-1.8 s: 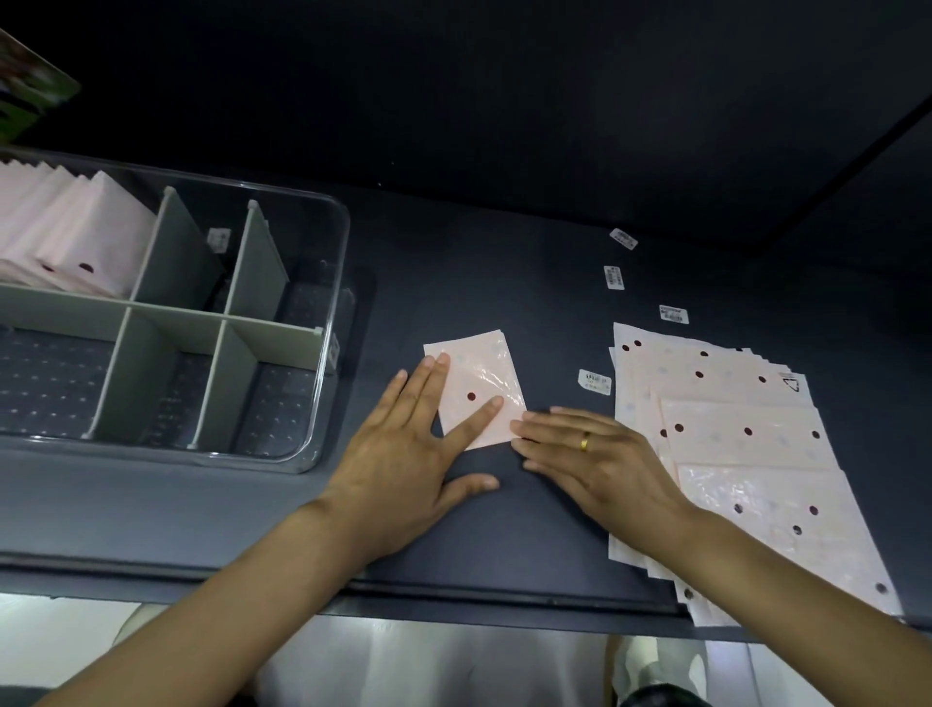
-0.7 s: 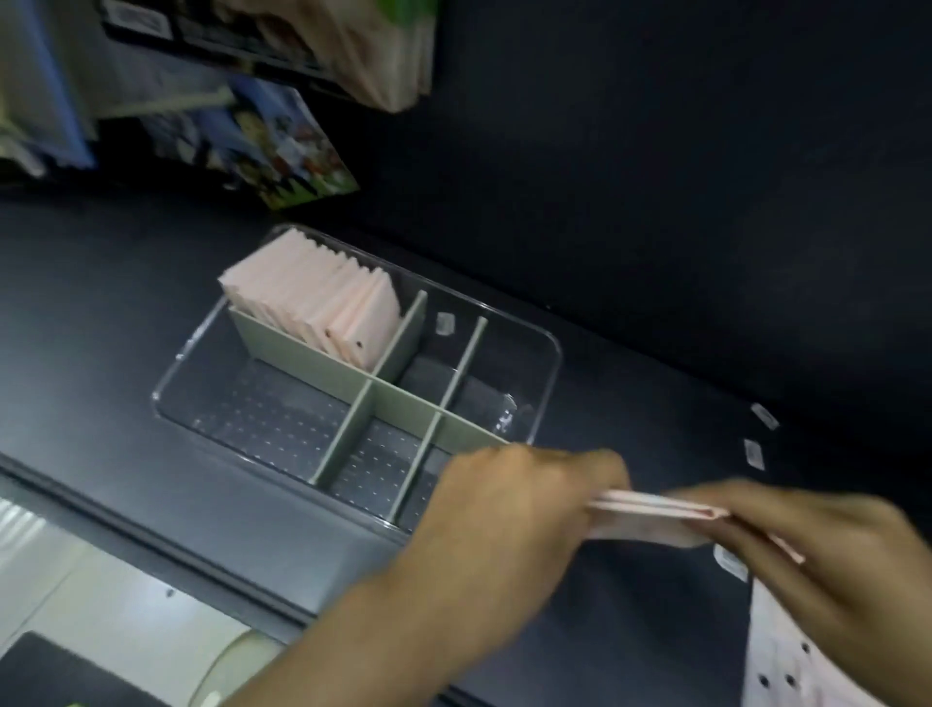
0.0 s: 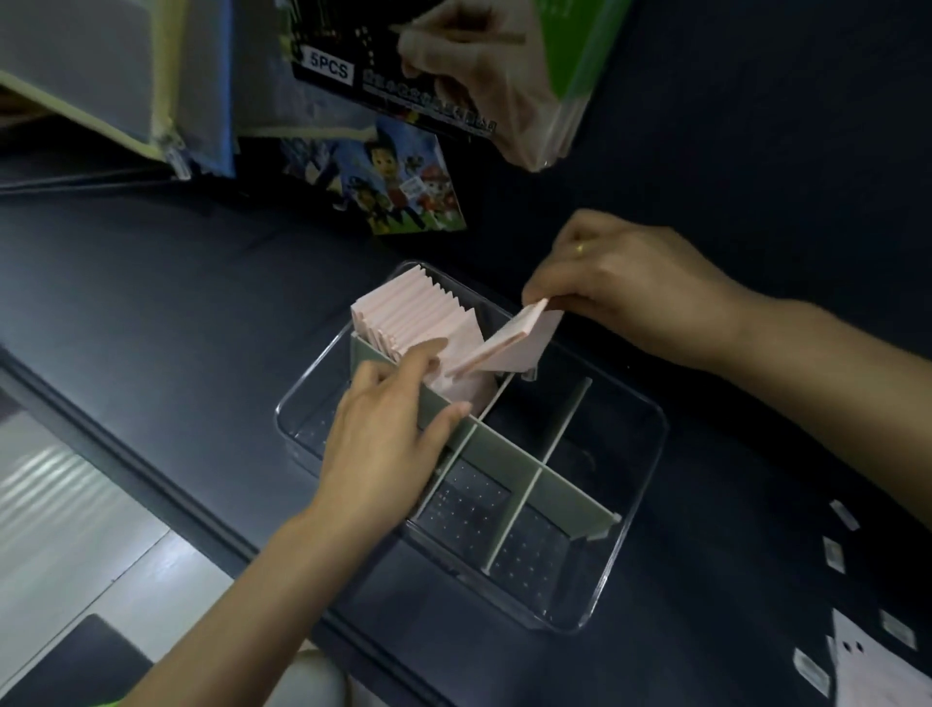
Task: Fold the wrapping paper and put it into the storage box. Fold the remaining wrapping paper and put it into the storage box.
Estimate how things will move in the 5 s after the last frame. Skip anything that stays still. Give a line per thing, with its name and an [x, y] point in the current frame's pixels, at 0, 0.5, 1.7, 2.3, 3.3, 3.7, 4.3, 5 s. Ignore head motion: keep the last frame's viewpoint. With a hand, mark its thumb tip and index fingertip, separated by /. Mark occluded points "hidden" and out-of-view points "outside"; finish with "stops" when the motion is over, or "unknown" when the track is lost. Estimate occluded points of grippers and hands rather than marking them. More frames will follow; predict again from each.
pink polka-dot wrapping paper: [510, 344] [488, 353] [506, 373] stops
left hand: [470, 402]/[451, 335] [459, 379]/[454, 394] [826, 701]/[852, 611] outside outside outside/[783, 682] outside outside
right hand: [542, 308]/[525, 306] [476, 296]/[465, 291] outside outside outside outside outside outside

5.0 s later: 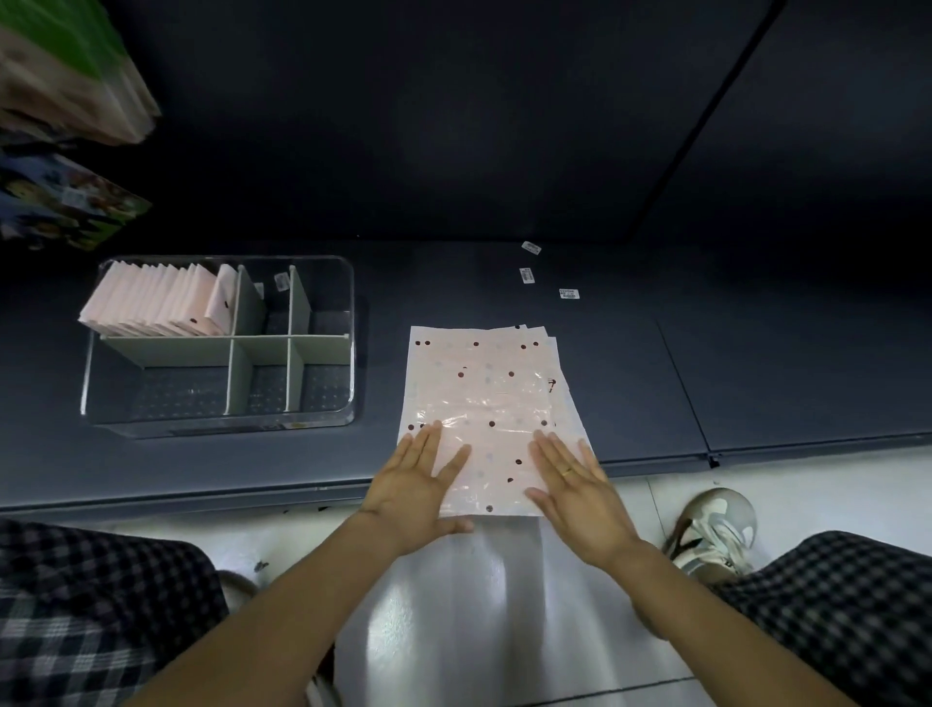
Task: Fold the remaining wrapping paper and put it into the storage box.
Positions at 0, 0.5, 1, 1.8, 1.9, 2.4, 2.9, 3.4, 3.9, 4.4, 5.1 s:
pink polka-dot wrapping paper: [492, 415] [491, 410] [479, 405] [490, 393] [500, 394] [491, 395] [489, 395] [498, 386] [469, 309] [373, 372] [332, 436]
left hand: [476, 517]/[469, 435] [488, 466]/[475, 439] [441, 419]/[439, 416] [451, 386]/[434, 370] [498, 413]/[491, 373] [478, 441]/[489, 394] [480, 439]/[489, 392] [490, 412]/[485, 368] [461, 308]/[485, 323] [337, 376]/[339, 373] [313, 374]/[335, 390]
right hand: [529, 487]/[534, 438] [517, 467]/[519, 452] [525, 421]/[527, 423] [543, 385]/[558, 406] [542, 385]/[555, 408] [544, 384]/[548, 396] [509, 420]/[522, 378] [549, 383]/[520, 371] [476, 313]/[461, 326] [382, 379]/[372, 391] [364, 397]/[328, 403]

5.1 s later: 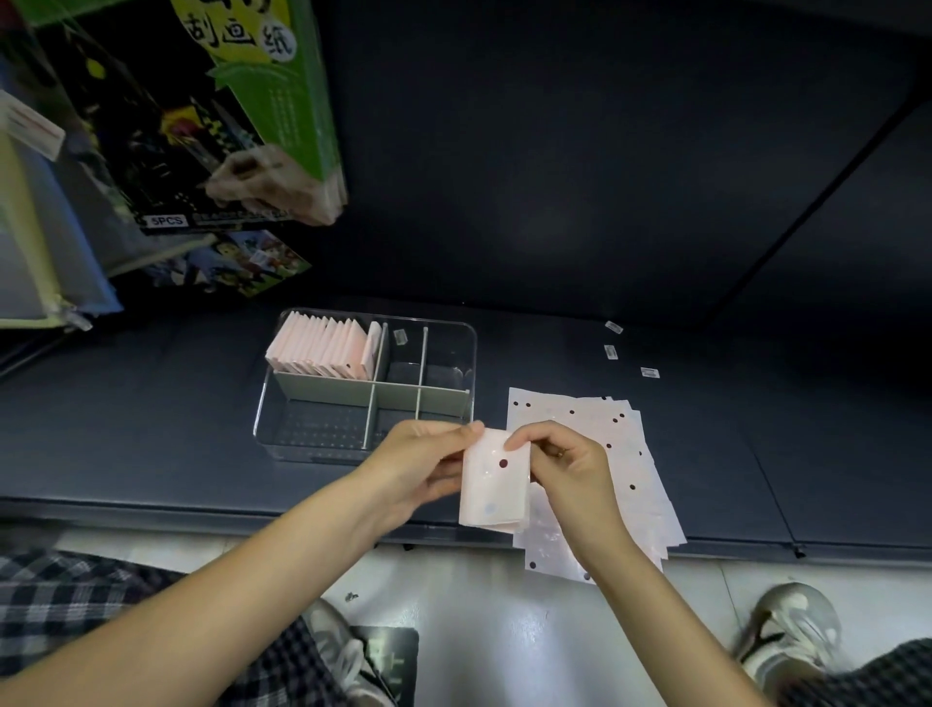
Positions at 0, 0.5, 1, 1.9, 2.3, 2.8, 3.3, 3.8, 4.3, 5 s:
pink polka-dot wrapping paper: [495, 478] [471, 458] [441, 432] [375, 406] [378, 420] stops
pink polka-dot wrapping paper: [568, 542] [568, 542] [568, 542] [568, 542] [568, 542] [597, 532] [610, 491] [593, 478] [585, 483] [593, 486]
left hand: [485, 425]/[498, 440] [472, 418]/[476, 422] [428, 430]/[428, 432] [371, 417]/[384, 416] [374, 425]/[375, 419] [461, 445]/[460, 414] [555, 525]/[545, 503] [574, 540]/[572, 477] [571, 592]/[581, 510] [570, 580]/[579, 509]
right hand: [518, 449]/[505, 451] [486, 417]/[480, 418] [458, 438]/[454, 441] [385, 429]/[383, 428] [496, 496]/[498, 465] [604, 560]/[592, 541] [609, 474]/[629, 483] [584, 452]/[605, 459] [586, 450]/[600, 462] [630, 554]/[636, 534]

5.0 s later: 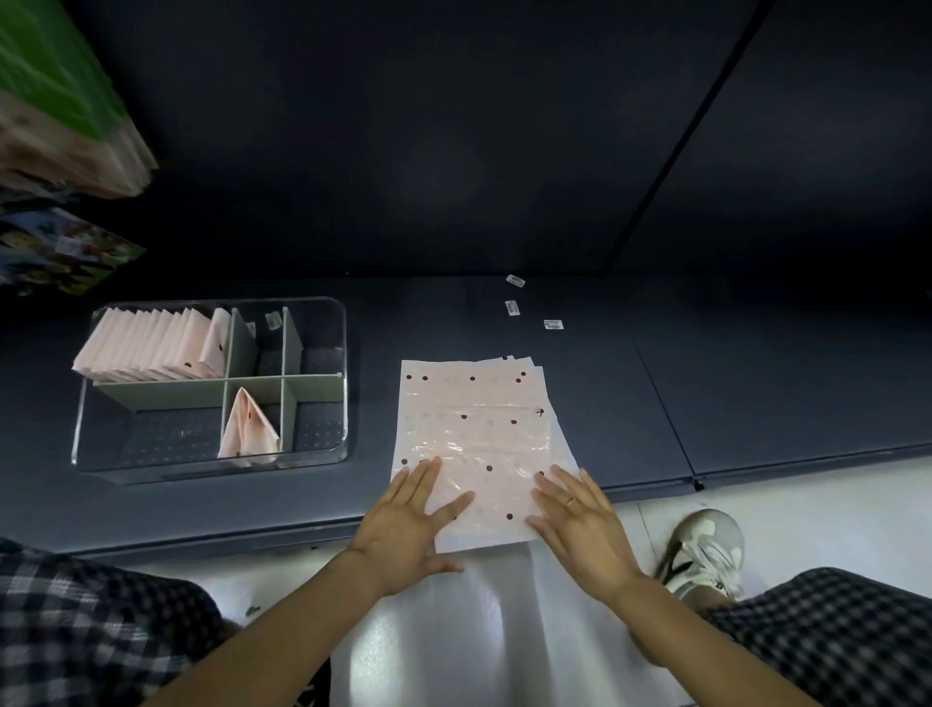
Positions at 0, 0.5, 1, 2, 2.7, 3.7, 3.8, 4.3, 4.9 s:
pink polka-dot wrapping paper: [484, 458] [493, 448] [487, 429] [485, 428] [500, 422] [394, 418] [392, 463] [366, 473] [340, 457]
left hand: [468, 558]/[476, 482] [464, 490]/[455, 436] [436, 429]/[423, 441] [483, 482]/[484, 434] [480, 433]/[483, 400] [363, 422]/[364, 411] [353, 430]/[362, 422] [342, 415]/[359, 428] [340, 439]/[336, 444]
right hand: [531, 519]/[539, 496] [548, 470]/[528, 446] [538, 433]/[553, 460] [462, 450]/[474, 408] [532, 417]/[516, 409] [411, 417]/[409, 414] [413, 424]/[401, 422] [397, 432]/[373, 432] [350, 420]/[346, 426]

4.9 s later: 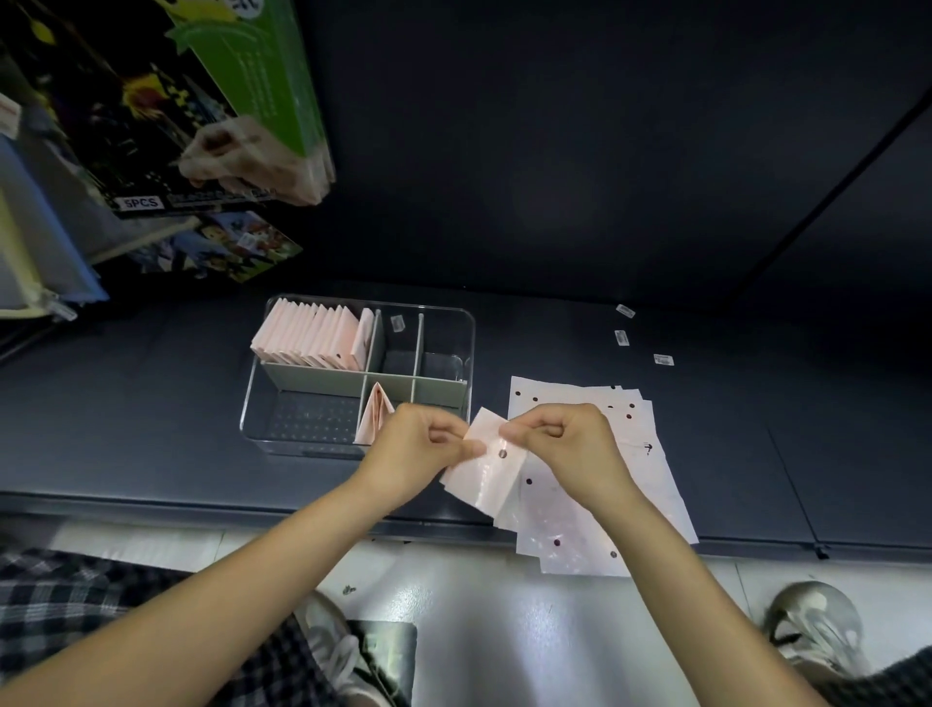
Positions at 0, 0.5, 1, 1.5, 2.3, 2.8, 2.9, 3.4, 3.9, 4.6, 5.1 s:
pink polka-dot wrapping paper: [485, 462] [455, 430] [395, 403] [381, 416] stops
pink polka-dot wrapping paper: [582, 534] [582, 534] [582, 534] [582, 534] [593, 536] [609, 508] [615, 491] [600, 458] [582, 459] stops
left hand: [485, 444]/[483, 450] [414, 415]/[418, 413] [381, 422]/[375, 419] [370, 415]/[375, 411] [524, 565]/[560, 503] [543, 503]/[551, 507] [553, 483]/[556, 492] [562, 504]/[568, 453] [553, 543]/[559, 478] [551, 517]/[549, 478] [554, 482]/[551, 437]
right hand: [498, 429]/[500, 434] [460, 442]/[456, 451] [407, 407]/[405, 418] [400, 436]/[400, 421] [618, 571]/[598, 525] [641, 513]/[673, 542] [646, 488]/[644, 517] [607, 429]/[606, 439] [584, 456]/[587, 437] [605, 499]/[613, 457] [613, 506]/[613, 455]

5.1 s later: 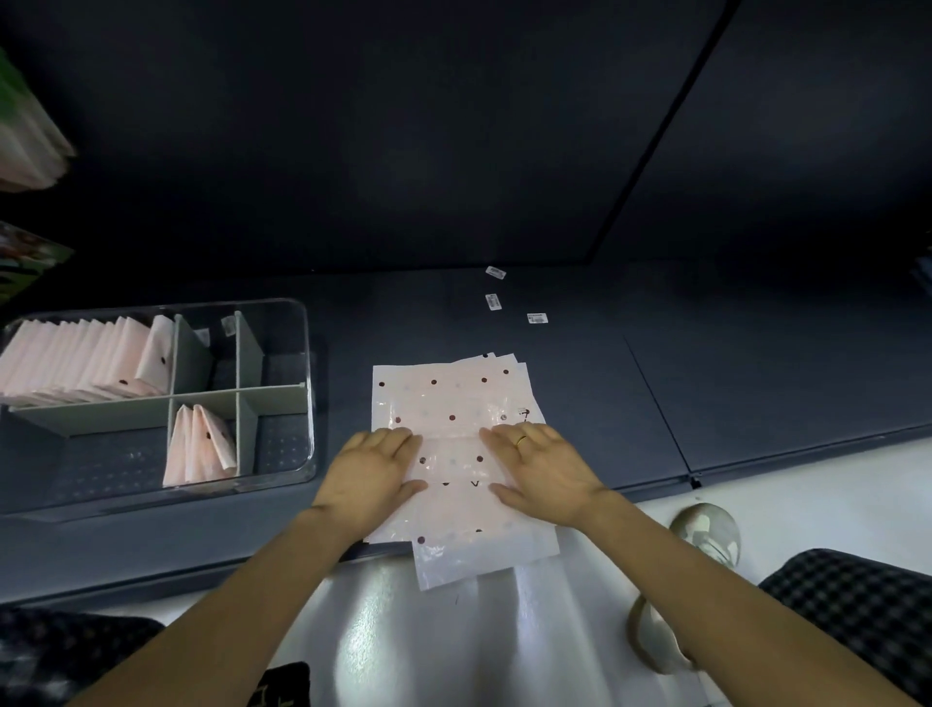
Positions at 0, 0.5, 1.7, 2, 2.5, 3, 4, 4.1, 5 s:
pink polka-dot wrapping paper: [453, 450] [452, 446] [468, 411] [468, 410] [456, 411] [462, 402] [356, 506] [353, 506] [309, 465]
left hand: [428, 474]/[422, 425] [391, 474]/[408, 443] [467, 455]/[452, 400] [467, 467]/[456, 408] [465, 467]/[453, 405] [440, 415]/[444, 399] [356, 446]/[353, 423] [353, 446]/[354, 433] [317, 446]/[319, 459]
right hand: [495, 485]/[491, 430] [485, 488]/[493, 434] [503, 409]/[514, 395] [508, 412]/[520, 388] [475, 441]/[480, 395] [485, 395]/[474, 393] [388, 447]/[380, 427] [387, 448]/[376, 438] [349, 472]/[344, 484]

